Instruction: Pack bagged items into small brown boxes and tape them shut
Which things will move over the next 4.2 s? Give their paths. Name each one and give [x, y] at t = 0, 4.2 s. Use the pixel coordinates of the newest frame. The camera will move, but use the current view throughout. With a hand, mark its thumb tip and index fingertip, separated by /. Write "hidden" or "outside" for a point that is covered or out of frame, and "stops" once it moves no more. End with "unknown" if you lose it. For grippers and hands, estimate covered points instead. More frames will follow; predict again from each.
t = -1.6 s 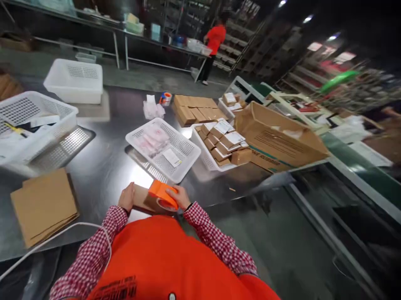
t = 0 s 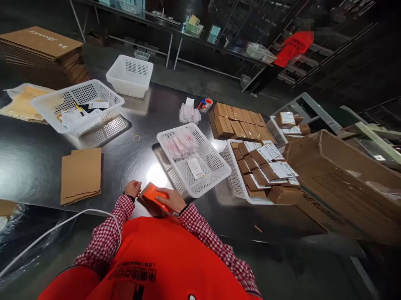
orange tape dispenser: [156, 198] [226, 211]
small brown cardboard box: [148, 203] [135, 149]
left hand: [142, 182]/[141, 185] [125, 170]/[118, 162]
right hand: [157, 198]/[156, 190] [221, 213]/[226, 205]

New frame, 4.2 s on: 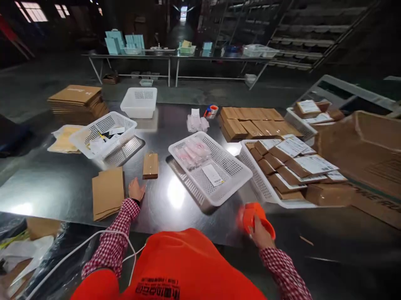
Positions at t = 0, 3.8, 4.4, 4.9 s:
small brown cardboard box: [109, 191] hidden [152, 212] [157, 206]
right hand: [251, 223]/[255, 215] [138, 140]/[134, 137] [166, 205]/[164, 199] [171, 193]/[166, 188]

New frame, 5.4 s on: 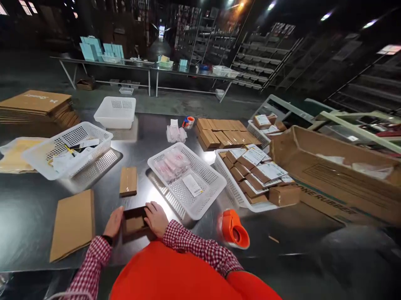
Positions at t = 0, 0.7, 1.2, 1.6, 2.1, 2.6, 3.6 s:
small brown cardboard box: [136, 223] [144, 216] [145, 215] [145, 225] [149, 227] [150, 235] [148, 236]
pink item in clear bag: hidden [171, 159] [162, 168] [140, 226] [141, 225] [149, 237] hidden
left hand: [125, 208]/[128, 212] [128, 209]/[131, 208] [127, 208]/[131, 207] [129, 213]/[135, 213] [133, 215]/[138, 216] [135, 233]/[131, 230] [135, 232]/[133, 227]
right hand: [143, 221]/[141, 211] [175, 164]/[176, 159] [164, 174]/[162, 170] [145, 227]/[145, 224] [147, 225]/[146, 226] [166, 240]/[160, 222] [161, 236]/[156, 228]

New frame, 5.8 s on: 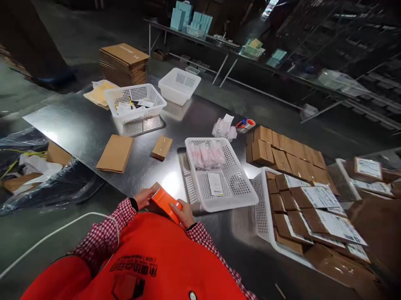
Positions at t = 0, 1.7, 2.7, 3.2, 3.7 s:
orange tape dispenser: [167, 204] [183, 213] [180, 208] [171, 195] [159, 185]
small brown cardboard box: hidden [161, 199] hidden hidden [148, 179]
right hand: [170, 203]/[174, 210] [184, 218]/[182, 208] [182, 216]/[177, 203] [171, 203]/[170, 193] [154, 186]/[157, 179]

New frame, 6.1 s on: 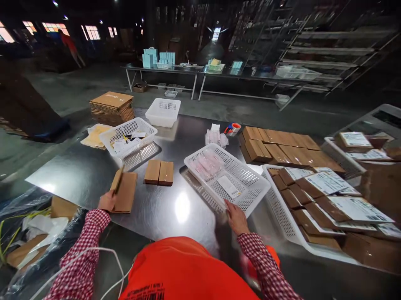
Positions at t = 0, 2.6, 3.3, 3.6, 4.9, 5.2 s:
small brown cardboard box: [117, 181] hidden [190, 219] [178, 214] [183, 210] [184, 219]
pink item in clear bag: hidden hidden hidden hidden [190, 186] [190, 201]

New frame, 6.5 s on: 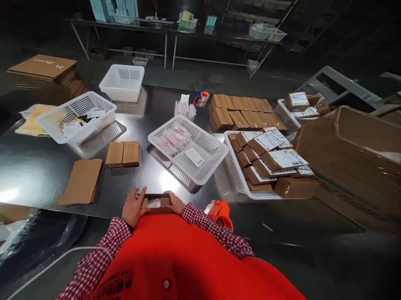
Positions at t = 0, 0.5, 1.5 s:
orange tape dispenser: [220, 215] [220, 215] [160, 204]
left hand: [148, 207]/[146, 193] [140, 200]/[138, 194] [146, 192]/[146, 187]

